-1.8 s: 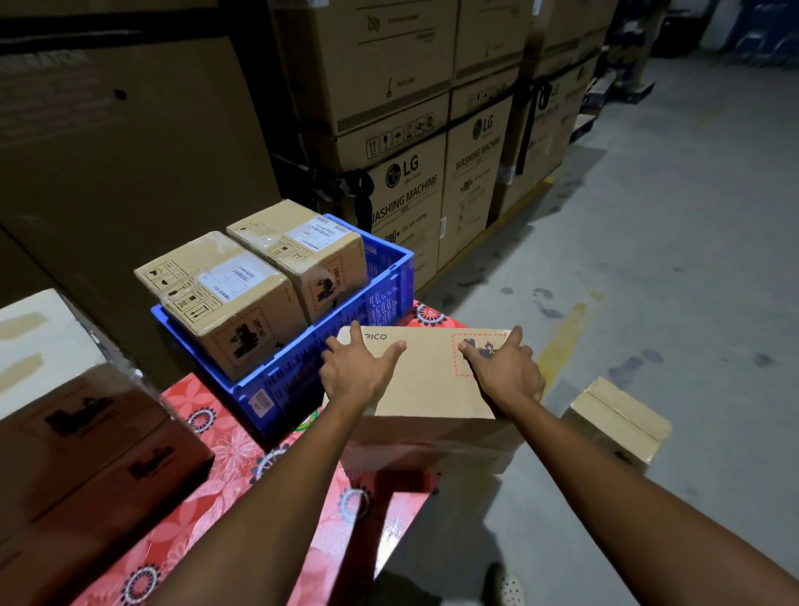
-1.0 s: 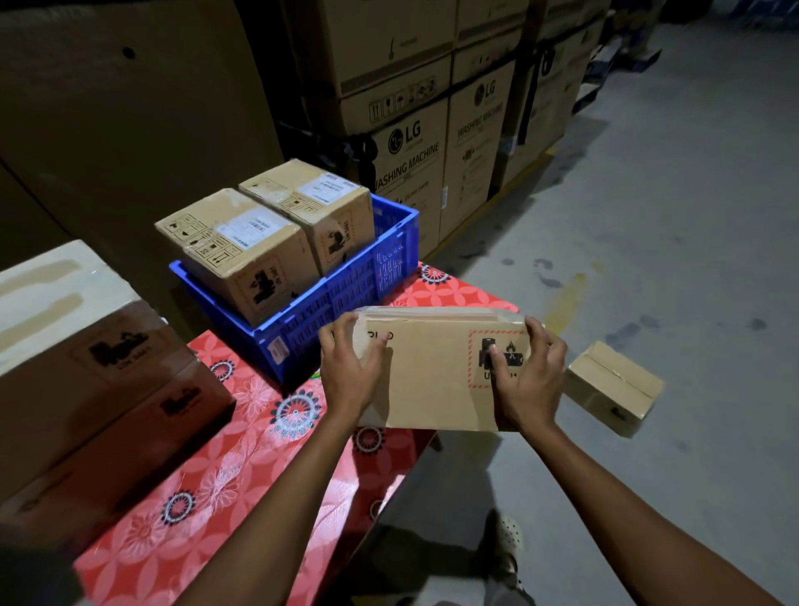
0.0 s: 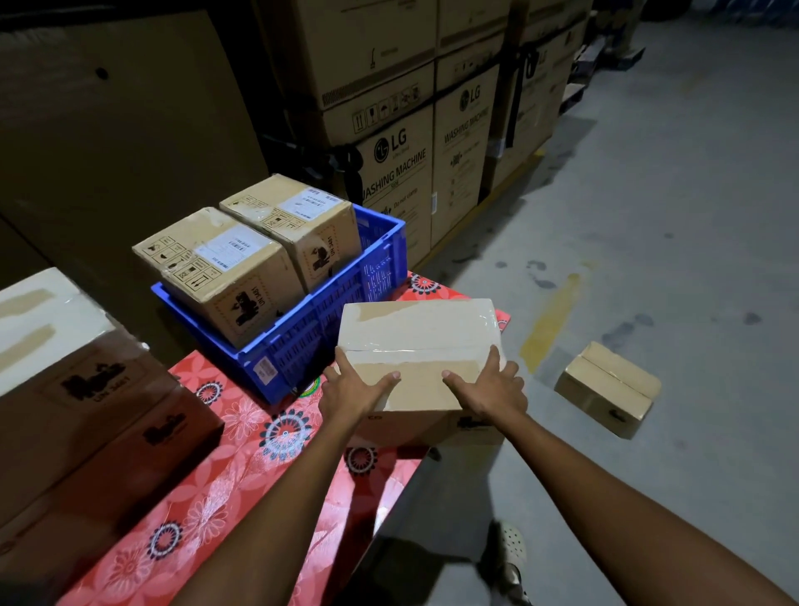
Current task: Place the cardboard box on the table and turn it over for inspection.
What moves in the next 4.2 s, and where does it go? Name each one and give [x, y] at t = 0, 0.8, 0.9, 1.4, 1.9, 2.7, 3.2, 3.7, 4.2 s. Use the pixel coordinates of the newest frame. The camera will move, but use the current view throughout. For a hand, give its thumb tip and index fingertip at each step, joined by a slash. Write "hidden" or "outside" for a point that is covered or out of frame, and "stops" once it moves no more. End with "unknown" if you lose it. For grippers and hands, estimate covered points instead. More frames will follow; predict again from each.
PICO cardboard box with torn white label: [421, 369] [425, 367] [425, 364] [432, 342] [438, 341] [435, 321] [436, 316] [434, 326] [440, 336]
left hand: [396, 373]/[336, 348] [395, 326]/[342, 308] [401, 317]/[346, 301] [411, 304]/[358, 288] [401, 295]/[361, 291] [383, 305]/[348, 309] [383, 307]/[360, 322] [371, 304]/[358, 298] [408, 307]/[394, 289]
right hand: [445, 372]/[496, 348] [448, 330]/[498, 309] [445, 316]/[496, 300] [446, 301]/[490, 278] [468, 291]/[499, 280] [493, 310]/[526, 305] [494, 280]/[517, 274] [439, 296]/[436, 267] [472, 303]/[477, 287]

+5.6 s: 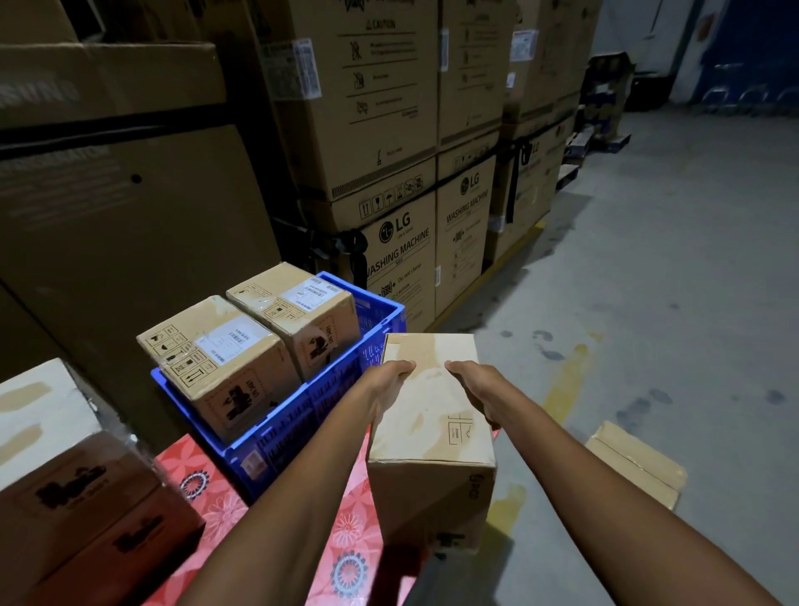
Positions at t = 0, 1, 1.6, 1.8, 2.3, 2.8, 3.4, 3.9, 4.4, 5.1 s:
PICO cardboard box with torn white label: [432, 437] [424, 455] [436, 454] [437, 452] [437, 454] [434, 448] [430, 412] [439, 441] [441, 439] [440, 433]
left hand: [415, 367]/[414, 363] [358, 405]/[396, 414] [413, 474]/[407, 445] [412, 471]/[409, 439] [416, 404]/[411, 392] [421, 383]/[410, 370] [371, 348]/[401, 352] [417, 412]/[414, 400] [419, 413]/[416, 387] [425, 360]/[417, 356]
right hand: [448, 364]/[447, 379] [501, 400]/[460, 419] [460, 471]/[457, 449] [453, 468]/[457, 445] [456, 393]/[455, 393] [454, 384]/[456, 385] [487, 343]/[456, 360] [461, 401]/[468, 394] [462, 403]/[463, 391] [453, 361]/[459, 362]

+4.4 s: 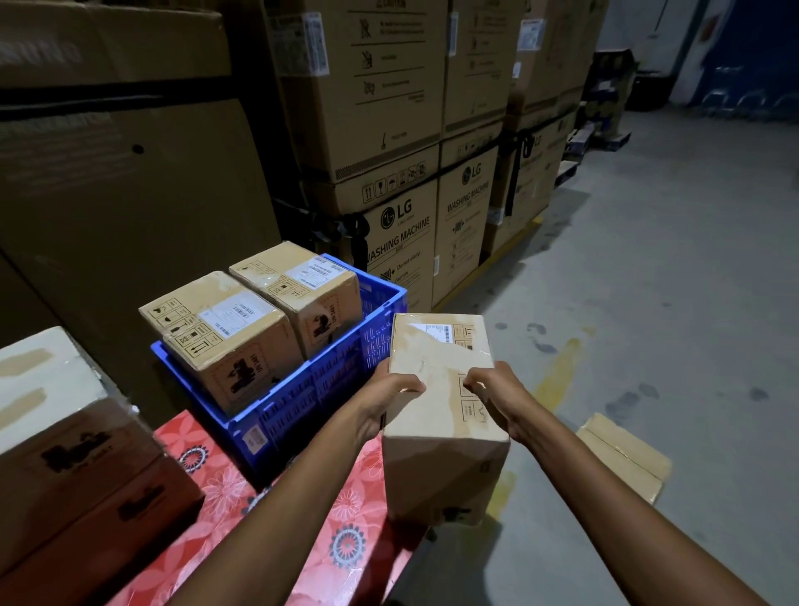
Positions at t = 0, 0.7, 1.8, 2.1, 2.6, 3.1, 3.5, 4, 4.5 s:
PICO cardboard box with torn white label: [443, 416] [444, 404] [430, 443] [433, 453] [369, 484] [304, 543] [304, 559] outside outside
left hand: [424, 389]/[421, 365] [429, 339]/[420, 336] [378, 350]/[383, 358] [407, 386]/[405, 376] [273, 366]/[302, 393] [195, 560]/[228, 556] outside outside outside
right hand: [465, 381]/[466, 370] [456, 342]/[461, 343] [497, 353]/[493, 371] [487, 389]/[495, 398] [403, 388]/[395, 374] [294, 542]/[322, 495] [316, 576]/[323, 518] [326, 573]/[336, 512] outside/[246, 604]

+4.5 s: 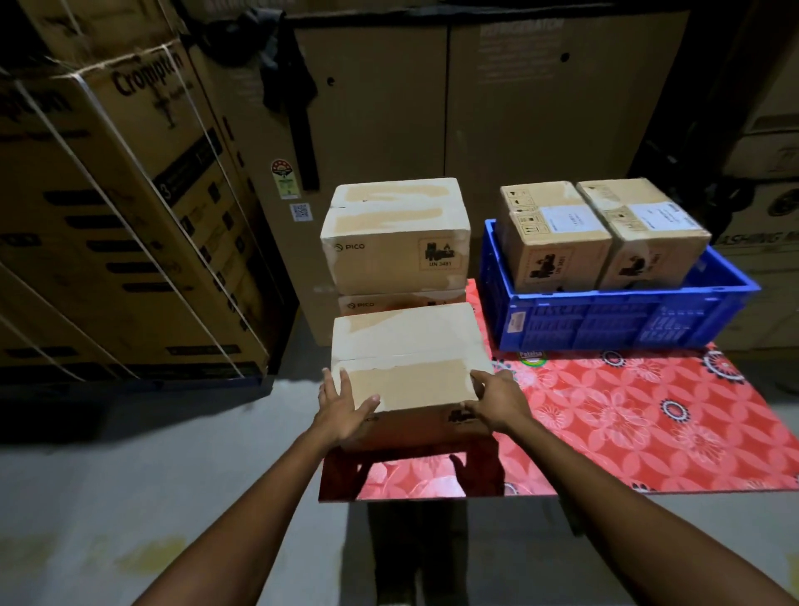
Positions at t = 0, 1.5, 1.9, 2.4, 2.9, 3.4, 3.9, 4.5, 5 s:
PICO cardboard box with torn white label: [412, 372] [395, 339] [405, 340] stops
left hand: [377, 396]/[340, 369] [378, 359]/[369, 338] [497, 333]/[493, 296] outside outside outside outside outside outside
right hand: [464, 406]/[481, 398] [428, 365]/[447, 343] [523, 361]/[567, 335] outside outside outside outside outside outside

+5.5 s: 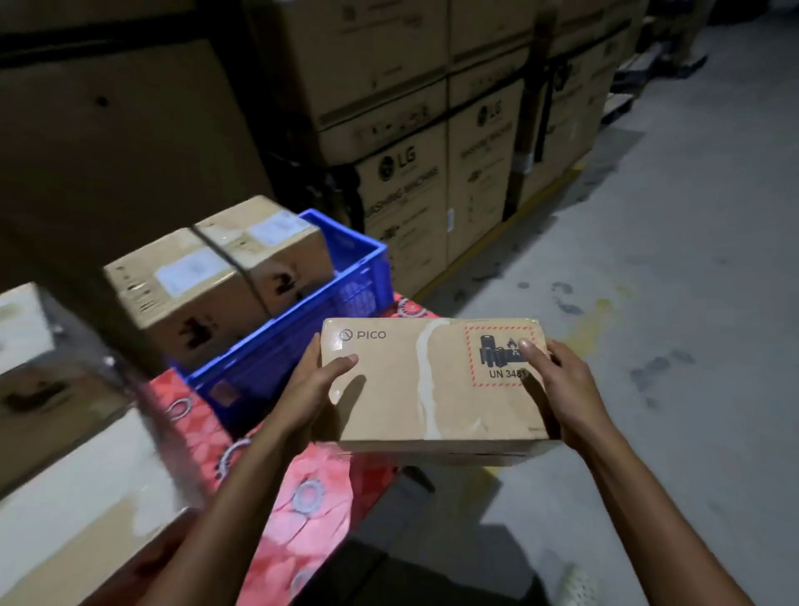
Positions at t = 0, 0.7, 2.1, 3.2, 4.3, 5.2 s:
PICO cardboard box with white streak: [434, 387] [364, 415] [373, 402] [361, 404] [376, 412] [403, 389]
left hand: [351, 364]/[353, 344] [283, 386]/[256, 375] [310, 359]/[243, 350] [252, 375]/[249, 393] [327, 427]/[265, 400] [351, 336]/[304, 348]
right hand: [521, 342]/[517, 347] [392, 367]/[436, 351] [396, 350]/[463, 344] [416, 382]/[460, 362] [399, 422]/[470, 398] [413, 320]/[463, 316]

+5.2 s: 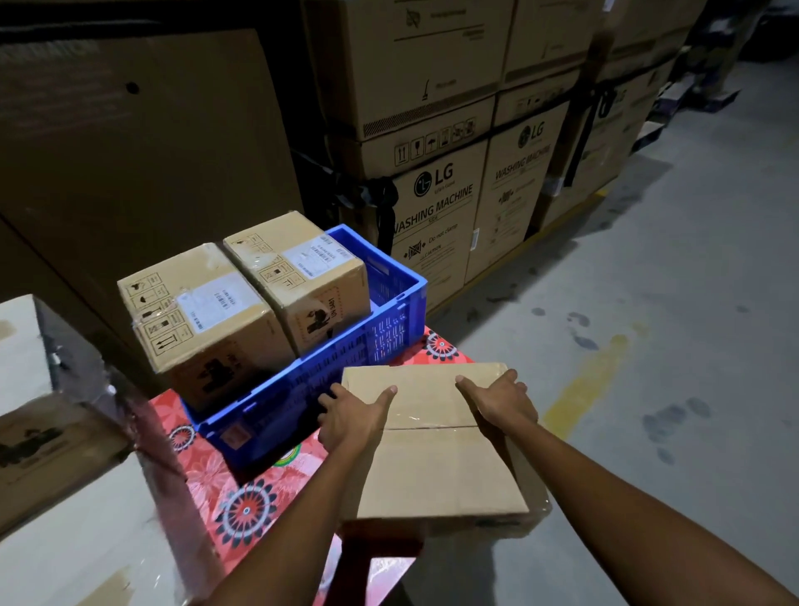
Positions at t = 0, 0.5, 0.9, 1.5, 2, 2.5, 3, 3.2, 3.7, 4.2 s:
PICO cardboard box with white streak: [437, 447] [443, 433] [448, 438] [415, 437] [415, 433] [417, 436] [418, 431] [418, 438] [420, 481] [427, 458]
left hand: [391, 388]/[335, 392] [394, 375]/[348, 383] [381, 369]/[360, 383] [359, 399]/[335, 399] [387, 417]/[324, 362] [389, 388]/[329, 336] [392, 375]/[338, 341] [387, 386]/[336, 355] [346, 444]/[324, 438] [387, 469]/[331, 419]
right hand: [461, 377]/[513, 375] [463, 370]/[512, 363] [508, 366]/[534, 369] [491, 418]/[528, 420] [452, 415]/[534, 395] [455, 381]/[522, 369] [453, 376]/[522, 353] [463, 385]/[517, 357] [491, 476]/[528, 464] [467, 477]/[516, 470]

